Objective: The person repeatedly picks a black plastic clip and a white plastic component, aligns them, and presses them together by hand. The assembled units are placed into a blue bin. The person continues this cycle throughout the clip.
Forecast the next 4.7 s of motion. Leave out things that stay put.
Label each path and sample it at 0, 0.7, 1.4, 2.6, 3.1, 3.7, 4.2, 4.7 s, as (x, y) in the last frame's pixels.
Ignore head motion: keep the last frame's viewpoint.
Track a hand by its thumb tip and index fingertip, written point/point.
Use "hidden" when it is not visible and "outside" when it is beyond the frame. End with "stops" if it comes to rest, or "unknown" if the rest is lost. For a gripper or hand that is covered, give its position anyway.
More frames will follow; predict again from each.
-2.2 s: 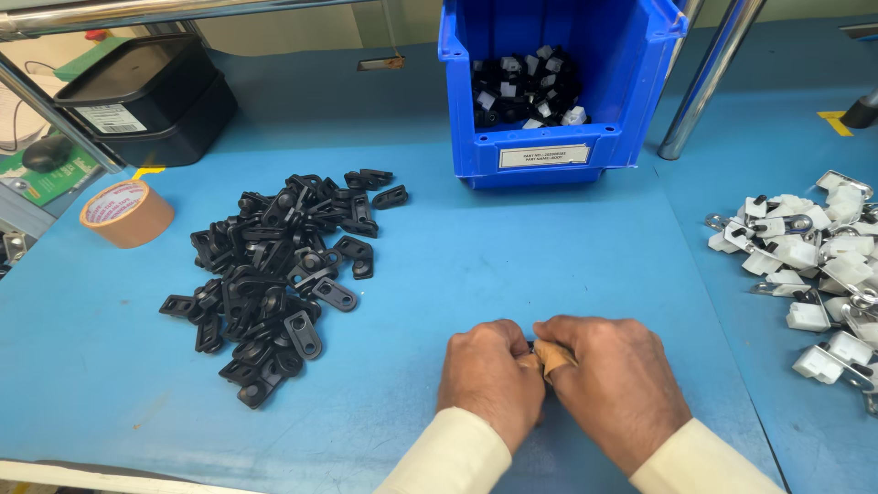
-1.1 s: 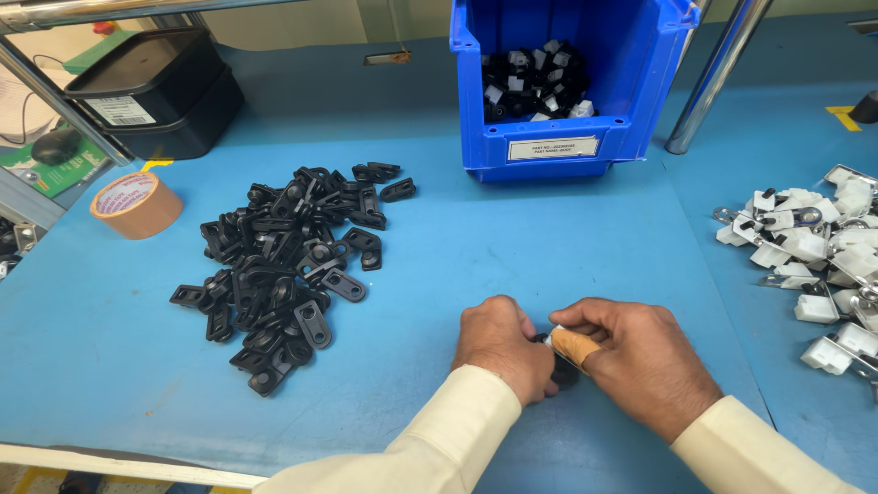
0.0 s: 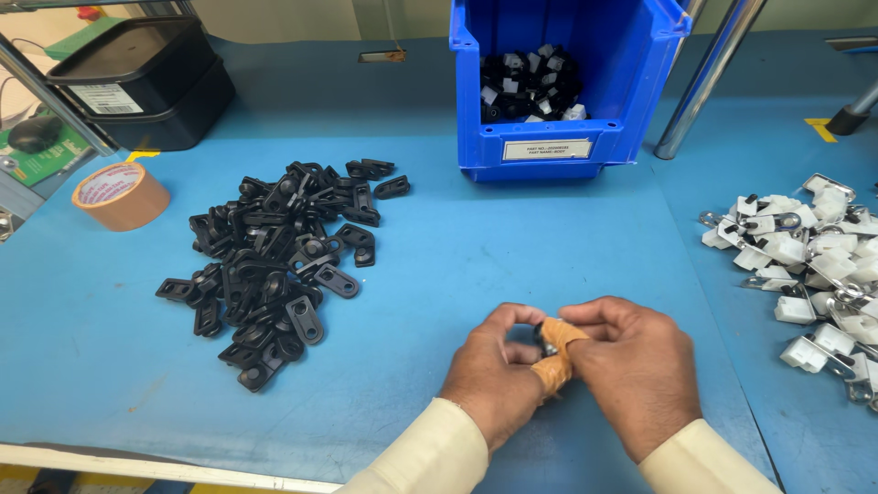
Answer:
black clip with white component: (545, 343) (541, 359) (542, 348) (543, 344) (555, 324) (571, 319) (574, 307) (566, 316)
left hand: (567, 372)/(545, 330) (546, 380)/(532, 346) (546, 379)/(536, 324) (551, 366)/(535, 334) (530, 356)/(542, 335) (555, 345)/(554, 330) (557, 354)/(565, 327) (546, 357)/(555, 327)
right hand: (562, 333)/(568, 323) (578, 356)/(556, 350) (568, 360)/(564, 364) (578, 354)/(568, 348) (606, 317)/(585, 312) (617, 327)/(594, 314) (617, 337)/(592, 317) (590, 316)/(583, 312)

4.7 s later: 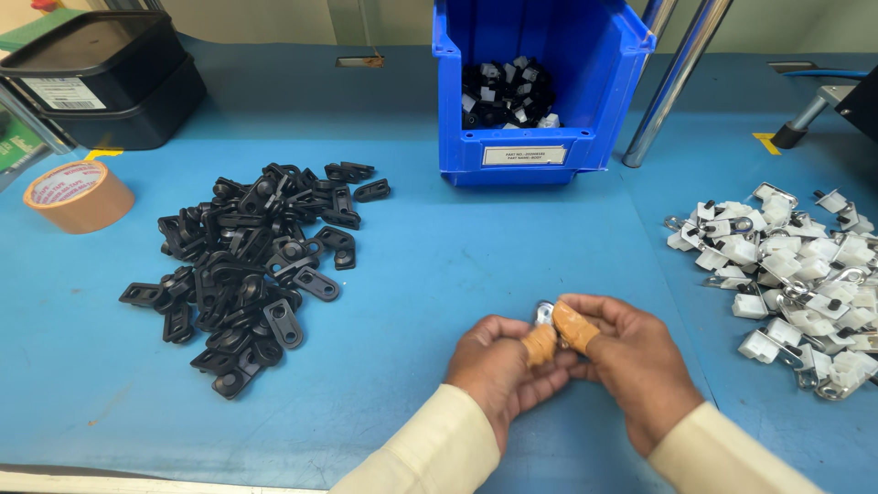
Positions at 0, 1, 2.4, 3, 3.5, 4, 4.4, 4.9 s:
black clip with white component: (545, 317) (549, 319) (546, 188) (570, 308) hidden hidden hidden hidden
black plastic clip: (335, 239) (335, 239) (335, 239) (335, 239) (335, 239) (335, 239) (337, 240) (353, 233)
white component with metal plate: hidden hidden hidden (604, 205) (601, 211) (597, 216) (530, 309) (531, 300)
left hand: (525, 357)/(534, 328) (528, 346)/(538, 332) (494, 366)/(489, 351) (457, 337)/(457, 331) (459, 341)/(455, 332) (407, 309)/(405, 299) (335, 245)/(326, 208) (335, 229)/(331, 211)
right hand: (567, 316)/(560, 313) (588, 338)/(576, 317) (602, 193)/(595, 179) (554, 324)/(547, 298) (584, 203)/(582, 172) (596, 220)/(597, 195) (526, 320)/(520, 282) (522, 310)/(522, 276)

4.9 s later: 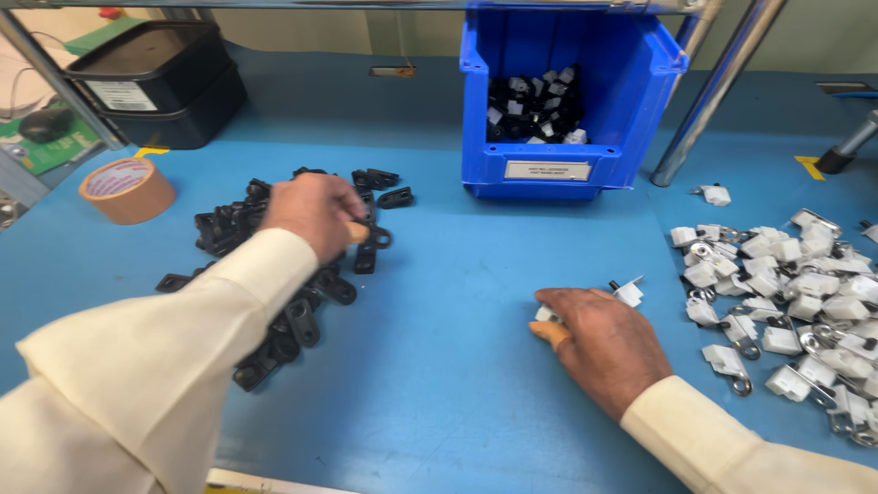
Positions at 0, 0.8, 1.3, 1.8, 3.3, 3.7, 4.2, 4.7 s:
black plastic clip: (375, 237) (554, 356) (558, 358) (556, 355) (555, 366) (544, 350) (542, 355) (548, 357)
white component with metal plate: (546, 316) (591, 323) (571, 338) (568, 337) (555, 331) (551, 333) (554, 331) (551, 341)
left hand: (357, 233)/(355, 216) (536, 345)/(526, 324) (542, 355)/(519, 354) (539, 349)/(520, 359) (521, 352)/(526, 350) (542, 360)/(532, 368) (533, 342)/(539, 348) (535, 364)/(544, 365)
right hand: (537, 326)/(539, 291) (593, 344)/(593, 307) (564, 353)/(575, 320) (560, 352)/(569, 317) (565, 349)/(551, 320) (561, 335)/(544, 324) (561, 351)/(549, 318) (563, 319)/(554, 317)

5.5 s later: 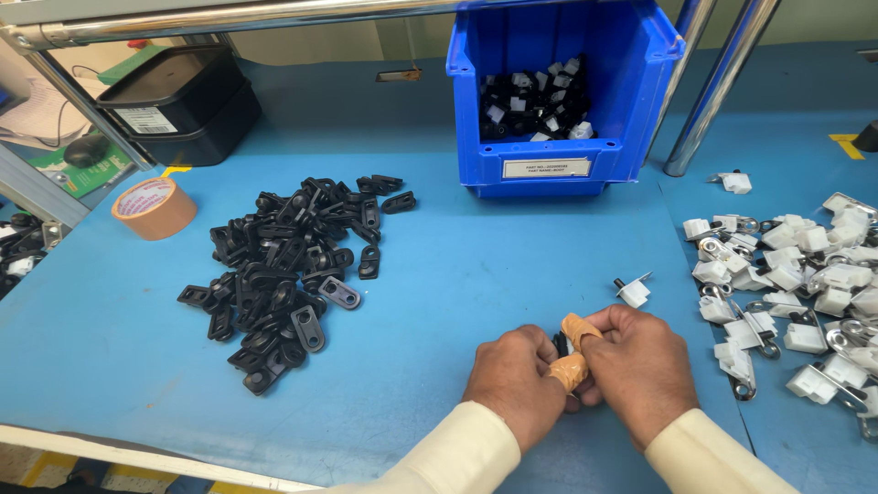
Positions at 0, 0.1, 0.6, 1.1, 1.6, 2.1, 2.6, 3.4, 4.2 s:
black plastic clip: (561, 347) (553, 348) (545, 361) (547, 360) (550, 359) (551, 356) (549, 353) (550, 344) (568, 369)
white component with metal plate: (569, 347) (561, 350) (544, 352) (545, 350) (550, 356) (545, 351) (541, 347) (549, 343) (576, 377)
left hand: (554, 377)/(557, 369) (559, 376)/(547, 369) (548, 376)/(535, 338) (543, 382)/(541, 343) (551, 386)/(549, 344) (547, 381)/(541, 339) (549, 376)/(538, 338) (544, 379)/(539, 339) (546, 372)/(561, 357)
right hand: (582, 337)/(577, 340) (574, 336)/(568, 339) (575, 344)/(570, 359) (590, 368)/(568, 363) (586, 375)/(572, 371) (602, 367)/(578, 365) (588, 367)/(571, 370) (583, 366)/(566, 363) (594, 354)/(588, 359)

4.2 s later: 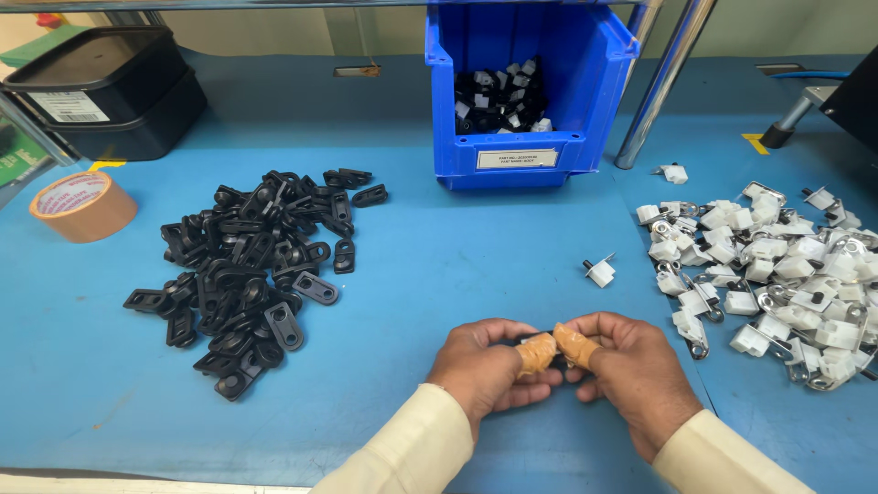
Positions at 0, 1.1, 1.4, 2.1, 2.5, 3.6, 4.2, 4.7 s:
black plastic clip: (543, 350) (554, 318) (557, 316) (561, 331) (544, 218) hidden hidden hidden
white component with metal plate: (551, 357) (555, 319) (557, 316) (565, 330) (553, 210) hidden hidden hidden
black plastic clip: (344, 257) (344, 257) (344, 257) (344, 257) (344, 257) (438, 286) (486, 322) (559, 339)
white component with metal plate: (601, 273) (601, 273) (601, 273) (601, 273) (601, 273) (612, 292) (590, 286) (566, 314)
left hand: (525, 353)/(538, 339) (550, 351)/(556, 334) (552, 335)/(553, 333) (569, 362)/(541, 319) (504, 365)/(493, 358) (424, 270)/(434, 279) (469, 313)/(470, 308) (537, 334)/(520, 320)
right hand: (566, 335)/(560, 340) (585, 331)/(569, 332) (606, 333)/(579, 327) (592, 321)/(580, 318) (571, 201)/(552, 198) (605, 307)/(602, 286) (587, 296)/(594, 272) (569, 332)/(567, 302)

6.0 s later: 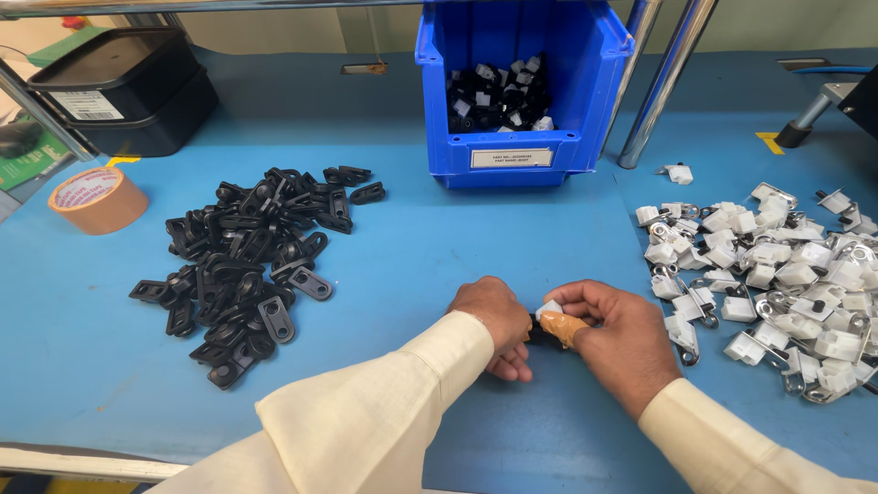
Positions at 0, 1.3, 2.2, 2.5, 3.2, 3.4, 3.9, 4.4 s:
white component with metal plate: (550, 312) (529, 312) (533, 311) (531, 311) (535, 312) (531, 315) (528, 334) (532, 338)
left hand: (516, 324)/(519, 336) (506, 348)/(520, 348) (515, 342)/(521, 349) (513, 334)/(518, 343) (531, 342)/(519, 346) (529, 346)/(503, 328) (535, 359)/(521, 319) (542, 358)/(524, 325)
right hand: (554, 322)/(548, 306) (540, 318)/(523, 305) (532, 316)/(529, 302) (535, 315)/(524, 305) (532, 321)/(537, 310) (527, 324)/(529, 310) (538, 322)/(541, 334) (561, 322)/(545, 334)

